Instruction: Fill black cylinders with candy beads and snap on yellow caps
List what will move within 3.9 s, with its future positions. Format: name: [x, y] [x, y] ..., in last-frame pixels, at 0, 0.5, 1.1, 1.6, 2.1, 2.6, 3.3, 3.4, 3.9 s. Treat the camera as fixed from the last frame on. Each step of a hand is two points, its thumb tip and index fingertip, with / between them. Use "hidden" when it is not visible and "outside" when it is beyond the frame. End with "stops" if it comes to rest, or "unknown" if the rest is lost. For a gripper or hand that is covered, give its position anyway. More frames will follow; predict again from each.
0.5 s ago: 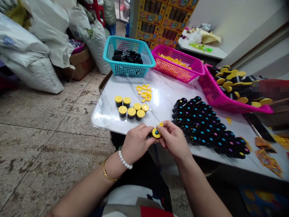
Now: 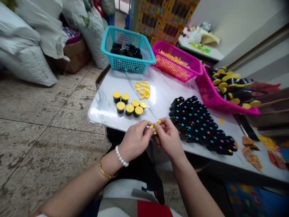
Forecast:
yellow cap with tab: [154, 128] [151, 130] [151, 130] [139, 111] [132, 101] stops
black cylinder: [153, 131] [149, 131] [148, 130] [138, 114] [132, 104] stops
yellow cap with tab: hidden hidden hidden hidden [147, 96] [158, 118] [176, 142] [175, 141] [156, 125]
black cylinder: hidden hidden hidden hidden hidden [187, 122] [176, 116] [168, 119] [152, 125]
bunch of yellow-capped black cylinders: [130, 105] [130, 105] [130, 105] [128, 101] [128, 91] stops
left hand: [153, 128]/[154, 127] [154, 134]/[155, 129] [151, 136]/[152, 129] [128, 113]/[116, 84] [125, 102]/[122, 77] [157, 116]/[159, 108] [172, 121]/[176, 113] [164, 122]/[169, 113] [152, 129]/[155, 122]
right hand: [154, 121]/[159, 125] [151, 127]/[155, 125] [150, 128]/[152, 126] [138, 108]/[141, 101] [141, 95]/[144, 91] [151, 127]/[155, 121] [178, 143]/[174, 141] [179, 140]/[174, 139] [157, 120]/[153, 118]

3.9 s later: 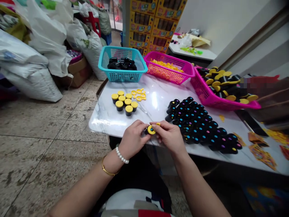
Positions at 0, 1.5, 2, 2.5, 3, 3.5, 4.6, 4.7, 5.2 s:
yellow cap with tab: [152, 130] [152, 131] [150, 131] [149, 131] [158, 127] [153, 130] [154, 135] [153, 133] [151, 132]
left hand: [149, 134]/[152, 128] [156, 135]/[154, 124] [153, 135]/[152, 134] [150, 134]/[152, 132] [152, 135]/[152, 130] [152, 135]/[152, 131] [153, 136]/[152, 133] [153, 137]/[153, 133] [155, 136]/[152, 136]
right hand: [153, 125]/[150, 124] [153, 126]/[156, 128] [150, 130]/[155, 129] [150, 136]/[149, 125] [155, 128]/[155, 126] [156, 137]/[153, 125] [157, 131]/[156, 131] [156, 130]/[157, 130] [154, 128]/[156, 129]

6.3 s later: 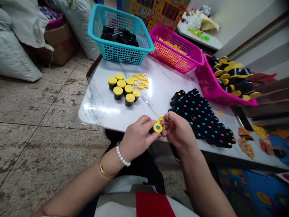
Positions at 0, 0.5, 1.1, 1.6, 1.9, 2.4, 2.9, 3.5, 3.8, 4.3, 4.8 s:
yellow cap with tab: [158, 127] [153, 130] [138, 118] [128, 109] [126, 103] [124, 105] [124, 108] stops
black cylinder: [154, 129] [151, 132] [135, 120] [126, 113] [124, 107] [123, 110] [123, 113] stops
yellow cap with tab: hidden hidden [142, 83] [139, 83] [145, 98] [156, 119] [174, 145] [176, 147] [174, 144] [156, 125] [157, 127]
black cylinder: hidden hidden hidden hidden hidden hidden [185, 113] [176, 111] [156, 126] [152, 127] [155, 130]
yellow cap with tab: hidden hidden [147, 78] [154, 94] [157, 101] [162, 112] stops
left hand: [159, 133]/[159, 127] [152, 134]/[155, 130] [139, 124]/[142, 116] [131, 118]/[135, 105] [125, 113]/[132, 102] [133, 120]/[134, 108] [136, 118]/[138, 110] [177, 115]/[177, 108] [155, 129]/[157, 119] [153, 130]/[156, 128] [157, 125]/[158, 119]
right hand: [167, 113]/[166, 120] [151, 126]/[153, 123] [138, 119]/[138, 120] [137, 76]/[133, 72] [145, 98]/[139, 88] [145, 130]/[153, 113] [172, 146]/[168, 137] [177, 148]/[174, 150] [177, 143]/[174, 134] [157, 121]/[157, 117] [159, 121]/[162, 120]

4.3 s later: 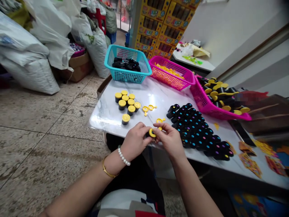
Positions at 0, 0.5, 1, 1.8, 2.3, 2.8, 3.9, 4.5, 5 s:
yellow cap with tab: [153, 133] [153, 134] [153, 135] [144, 127] [146, 124] stops
black cylinder: [149, 134] [151, 137] [150, 137] [143, 130] [144, 127] stops
yellow cap with tab: [159, 121] [159, 121] [159, 121] [156, 129] [173, 156] [169, 145] [161, 138] [162, 139] [160, 138]
black cylinder: hidden hidden hidden [175, 132] [174, 132] [160, 137] [158, 138] [159, 141] [157, 139]
left hand: [151, 137]/[153, 135] [153, 132]/[155, 128] [153, 137]/[154, 134] [145, 132]/[140, 120] [176, 135]/[173, 127] [160, 142]/[161, 134] [159, 142]/[161, 139] [161, 134]/[160, 139] [161, 142]/[162, 138]
right hand: [153, 129]/[154, 126] [154, 128]/[158, 128] [152, 128]/[154, 127] [150, 139]/[153, 130] [176, 160]/[172, 157] [173, 146]/[171, 141] [162, 134]/[164, 136] [162, 132]/[165, 130] [165, 134]/[161, 131]

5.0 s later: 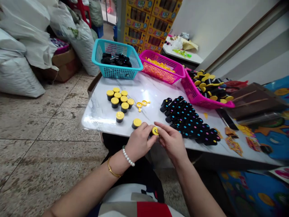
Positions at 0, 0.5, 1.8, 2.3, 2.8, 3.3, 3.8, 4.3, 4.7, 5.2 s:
yellow cap with tab: [155, 131] [153, 128] [139, 115] stops
black cylinder: [152, 133] [151, 130] [138, 118] stops
yellow cap with tab: [144, 103] [144, 103] [184, 154] [160, 132] [159, 130] [159, 131] [160, 131] [159, 132] [159, 131] [141, 111]
black cylinder: hidden [176, 127] [176, 132] [157, 131] [156, 131] [157, 133] [156, 132] [155, 133] [157, 134] [141, 116]
left hand: [157, 135]/[157, 131] [149, 139]/[151, 124] [181, 137]/[177, 130] [157, 134]/[160, 127] [158, 134]/[160, 130] [160, 130]/[160, 128] [161, 135]/[160, 127] [158, 136]/[157, 131] [156, 136]/[154, 133] [148, 142]/[151, 138]
right hand: [160, 127]/[156, 125] [153, 124]/[149, 124] [190, 158]/[184, 151] [164, 128]/[161, 126] [161, 126]/[160, 127] [161, 126]/[163, 129] [168, 130]/[165, 126] [160, 126]/[156, 124] [157, 135]/[156, 129] [145, 109]/[142, 107]

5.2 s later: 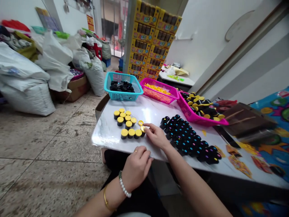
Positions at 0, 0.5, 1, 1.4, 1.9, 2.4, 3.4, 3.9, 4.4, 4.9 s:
yellow cap with tab: [140, 123] [155, 131] [167, 160] [170, 159] [158, 146] [157, 146] [158, 147] stops
black cylinder: hidden hidden [169, 135] [162, 142] [155, 147] stops
left hand: [150, 158]/[152, 154] [149, 144]/[148, 135] [171, 139]/[169, 132] [163, 145]/[161, 140] [158, 150]/[159, 144] [158, 151]/[160, 146] [160, 150]/[160, 141] [160, 150]/[159, 143] stops
right hand: [146, 127]/[143, 125] [156, 138]/[155, 132] [169, 160]/[168, 163] [176, 158]/[174, 157] [160, 141]/[160, 143] [160, 141]/[161, 144] [163, 143]/[159, 144] [162, 144]/[159, 141] [159, 143]/[159, 142] [159, 142]/[159, 142]

